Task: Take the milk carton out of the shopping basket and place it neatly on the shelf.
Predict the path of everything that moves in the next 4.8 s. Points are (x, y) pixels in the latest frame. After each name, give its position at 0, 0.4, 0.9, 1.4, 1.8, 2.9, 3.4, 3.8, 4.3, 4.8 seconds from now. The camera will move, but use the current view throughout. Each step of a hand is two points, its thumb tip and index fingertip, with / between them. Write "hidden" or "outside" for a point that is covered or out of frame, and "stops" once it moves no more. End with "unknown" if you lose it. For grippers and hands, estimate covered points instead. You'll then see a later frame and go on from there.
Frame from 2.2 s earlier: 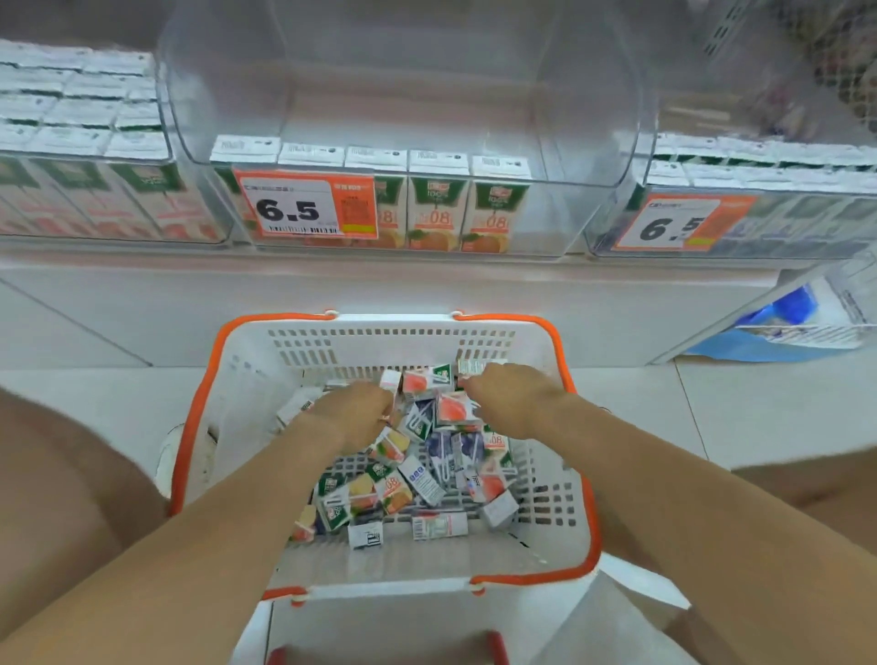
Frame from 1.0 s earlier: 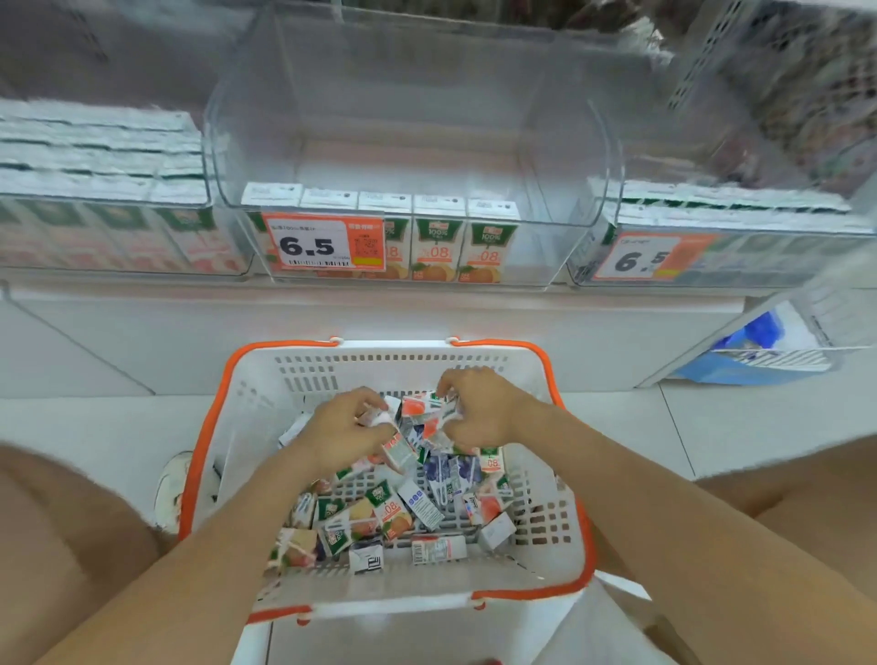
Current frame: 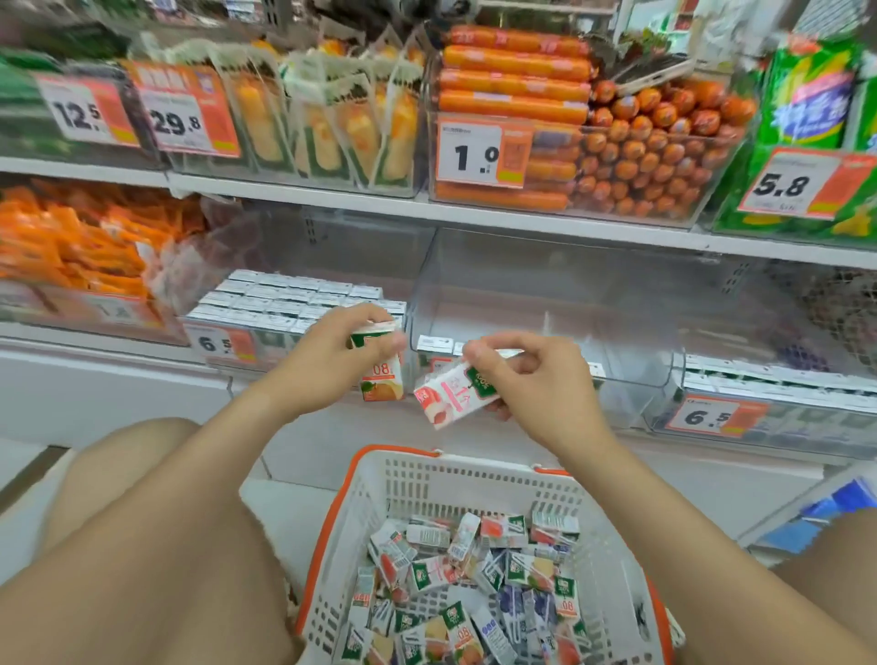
orange-print juice carton: (380, 363) (292, 293) (319, 293) (355, 292) (497, 343) hidden (618, 394) stops
pink peach juice carton: (459, 389) (376, 269) (384, 286) (391, 290) stops
purple grape juice carton: (493, 636) (493, 636) (493, 636) (493, 636) (493, 636) (493, 636) (493, 636) (493, 636) (496, 644) (496, 577)
pink peach juice carton: (564, 649) (564, 649) (564, 649) (564, 649) (564, 649) (564, 649) (564, 649) (564, 649) (556, 658) (555, 557)
left hand: (403, 333)/(398, 338) (310, 279)/(299, 261) (337, 303)/(326, 262) (379, 307)/(351, 266) (515, 358)/(508, 311) (531, 409)/(546, 400) (508, 533)/(509, 541) (464, 609)/(486, 605) (460, 628)/(493, 605) (501, 585)/(502, 558)
right hand: (468, 342)/(475, 350) (377, 277)/(385, 248) (397, 281)/(392, 273) (402, 280)/(380, 271) (496, 332)/(495, 311) (644, 370)/(633, 371) (583, 563)/(578, 572) (577, 597)/(576, 602) (556, 663)/(561, 611) (545, 573)/(549, 549)

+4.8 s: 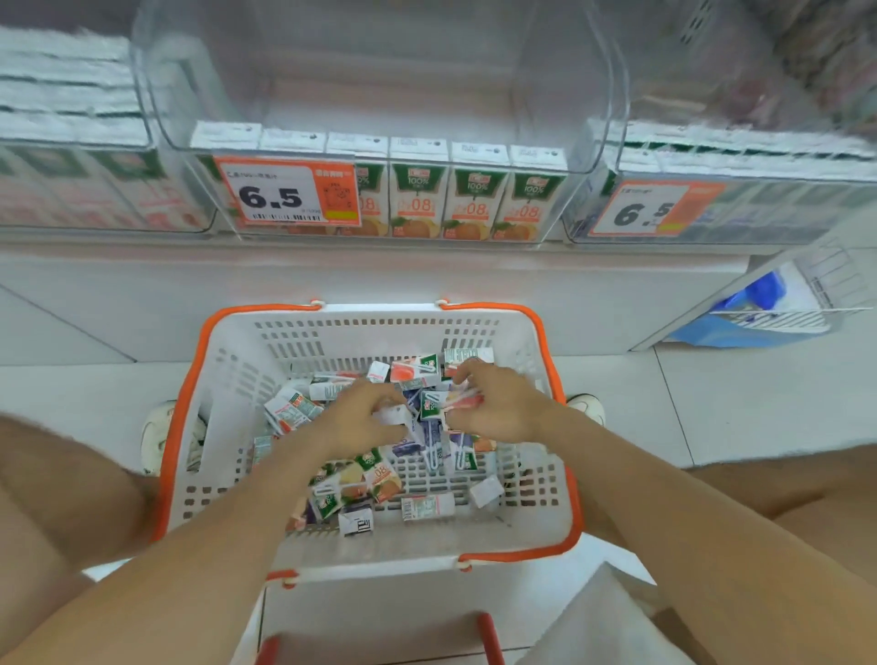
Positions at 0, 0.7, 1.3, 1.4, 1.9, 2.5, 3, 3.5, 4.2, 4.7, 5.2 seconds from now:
purple grape juice carton: (400, 425) (372, 344) (318, 306) (304, 295) outside outside outside outside (285, 25) (754, 29) (640, 73)
pink peach juice carton: (460, 399) (452, 346) (387, 309) (372, 300) outside outside hidden hidden outside hidden hidden
left hand: (407, 431)/(408, 405) (379, 307)/(383, 291) (333, 269)/(331, 248) (326, 258)/(320, 235) outside outside outside outside outside (638, 40)/(655, 28) (664, 181)/(599, 35)
right hand: (447, 419)/(455, 390) (430, 357)/(447, 342) (411, 297)/(418, 248) (398, 285)/(404, 232) (78, 75)/outside outside outside outside outside outside (641, 72)/(637, 27)

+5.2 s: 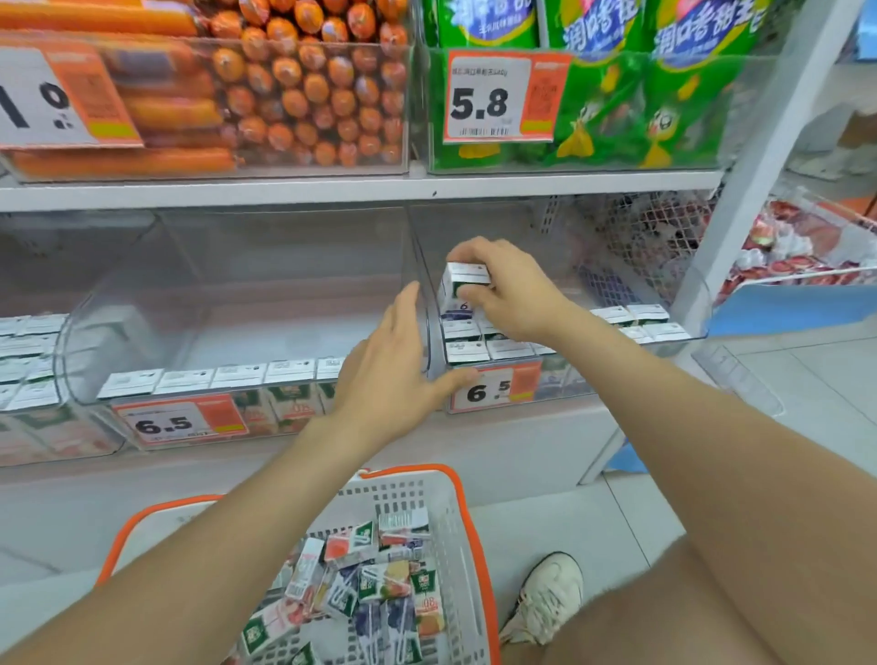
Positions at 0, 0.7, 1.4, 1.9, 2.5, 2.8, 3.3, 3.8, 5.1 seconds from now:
purple grape juice carton: (463, 291) (455, 316) stops
purple grape juice carton: (403, 631) (403, 631) (403, 631) (403, 631) (422, 651) (414, 625) (374, 572) (444, 374) (488, 311)
purple grape juice carton: (369, 631) (369, 631) (369, 631) (369, 631) (392, 661) (365, 631) (324, 592) (353, 426) (430, 329)
left hand: (482, 373)/(414, 281) (456, 383)/(423, 287) (298, 635)/(311, 617) outside/(370, 622) outside/(396, 619) (356, 608)/(363, 616) (330, 567)/(336, 561) (361, 401)/(354, 402) (429, 287)/(410, 285)
right hand: (463, 291)/(453, 264) (471, 283)/(454, 272) (392, 617)/(391, 632) outside (433, 642)/(431, 634) (403, 600)/(389, 607) (356, 536)/(344, 548) (459, 318)/(440, 341) (495, 287)/(474, 281)

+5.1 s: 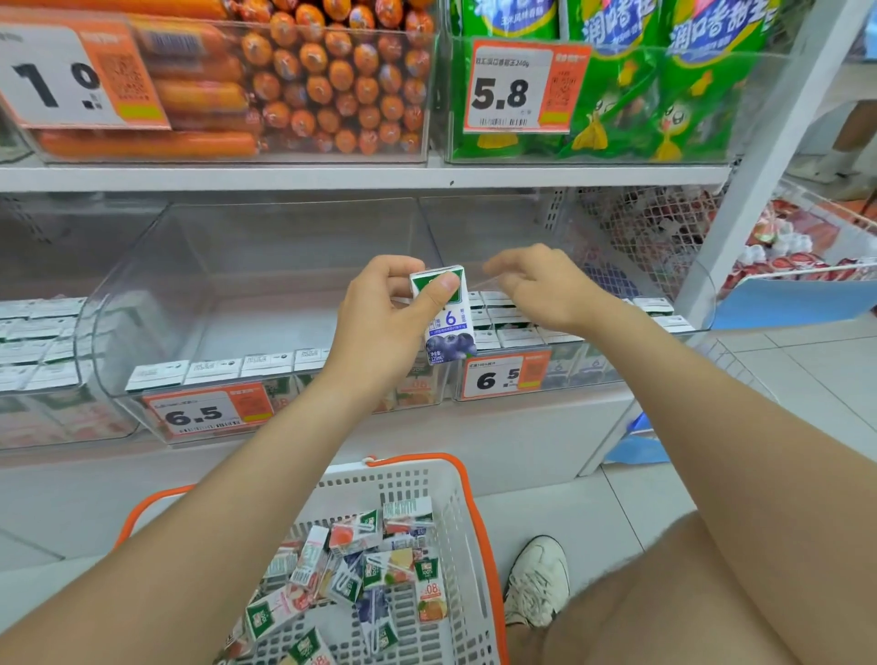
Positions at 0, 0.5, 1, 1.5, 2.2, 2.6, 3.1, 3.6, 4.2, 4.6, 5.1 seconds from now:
purple grape juice carton: (445, 315) (552, 264) (531, 295) (535, 298) (535, 298) (535, 298) (535, 298) (535, 298) (535, 298) (535, 298) hidden
pink peach juice carton: (311, 557) (311, 557) (311, 557) (311, 557) (311, 557) (315, 549) (299, 570) (293, 549) (217, 498) (143, 478) outside
pink peach juice carton: (407, 513) (407, 513) (407, 513) (407, 513) (407, 513) (395, 516) (391, 524) (355, 545) (289, 503) (224, 488) outside
left hand: (447, 273)/(426, 272) (470, 294)/(470, 278) (496, 358)/(471, 341) (407, 370)/(421, 355) (303, 576)/(310, 557) (314, 581)/(303, 533) (297, 581)/(291, 589) (294, 553)/(295, 512) (224, 480)/(237, 458) (149, 452)/(167, 433) outside
right hand: (507, 277)/(485, 271) (537, 275)/(555, 237) (550, 299)/(530, 288) (474, 369)/(452, 390) (421, 549)/(413, 545) (429, 537)/(407, 503) (420, 534)/(403, 505) (332, 508)/(344, 517) (269, 478)/(297, 481) (196, 442)/(206, 454) outside

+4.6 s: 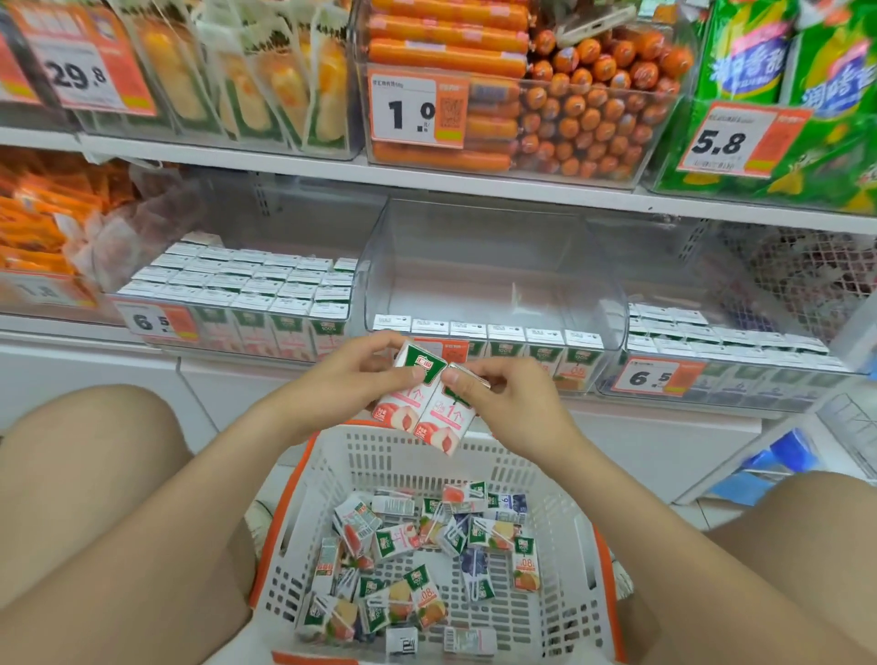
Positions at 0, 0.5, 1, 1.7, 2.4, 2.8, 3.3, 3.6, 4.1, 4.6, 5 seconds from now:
pink peach juice carton: (408, 388) (221, 243) (160, 230) (190, 231) (260, 232) (259, 244) stops
pink peach juice carton: (451, 410) (300, 282) (242, 218) (235, 230) (229, 242) stops
orange-print juice carton: (388, 603) (388, 603) (388, 603) (388, 603) (388, 603) (388, 603) (388, 603) (388, 603) (388, 603) (396, 600) (387, 568)
left hand: (422, 370)/(425, 361) (225, 236)/(218, 209) (153, 235)/(137, 219) (183, 244)/(176, 204) (265, 292)/(248, 268) (273, 300)/(248, 275) (318, 392)/(315, 378) (356, 497)/(363, 486) (364, 585)/(372, 580) (360, 610)/(381, 575) (374, 560)/(380, 549)
right hand: (449, 371)/(444, 383) (295, 245)/(308, 260) (248, 224)/(257, 213) (206, 222)/(196, 202) (255, 240)/(271, 221) (276, 247)/(270, 242) (328, 370)/(323, 374) (414, 483)/(406, 486) (479, 536)/(452, 520) (461, 547)/(430, 526) (470, 530)/(430, 514)

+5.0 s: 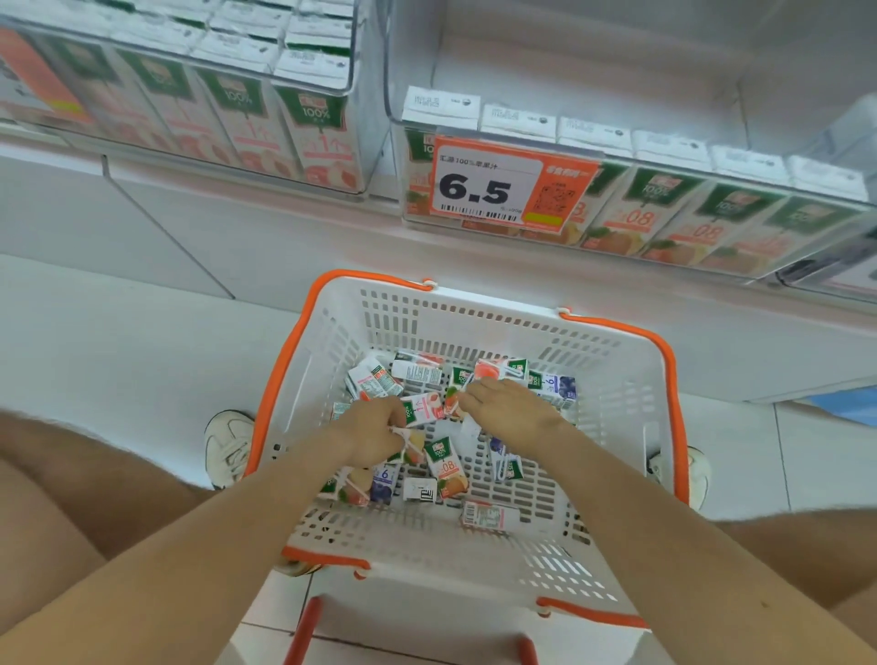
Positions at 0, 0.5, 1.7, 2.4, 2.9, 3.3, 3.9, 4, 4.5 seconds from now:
orange-print juice carton: (408, 444) (422, 378) outside (466, 84) (441, 79) stops
purple grape juice carton: (473, 407) (500, 366) (696, 34) (622, 21) outside outside outside outside outside
left hand: (394, 437)/(402, 425) (407, 347)/(424, 356) outside (381, 60)/(439, 76) (794, 33)/outside outside outside outside outside
right hand: (508, 415)/(462, 391) (503, 327)/(485, 320) outside outside outside outside outside outside outside

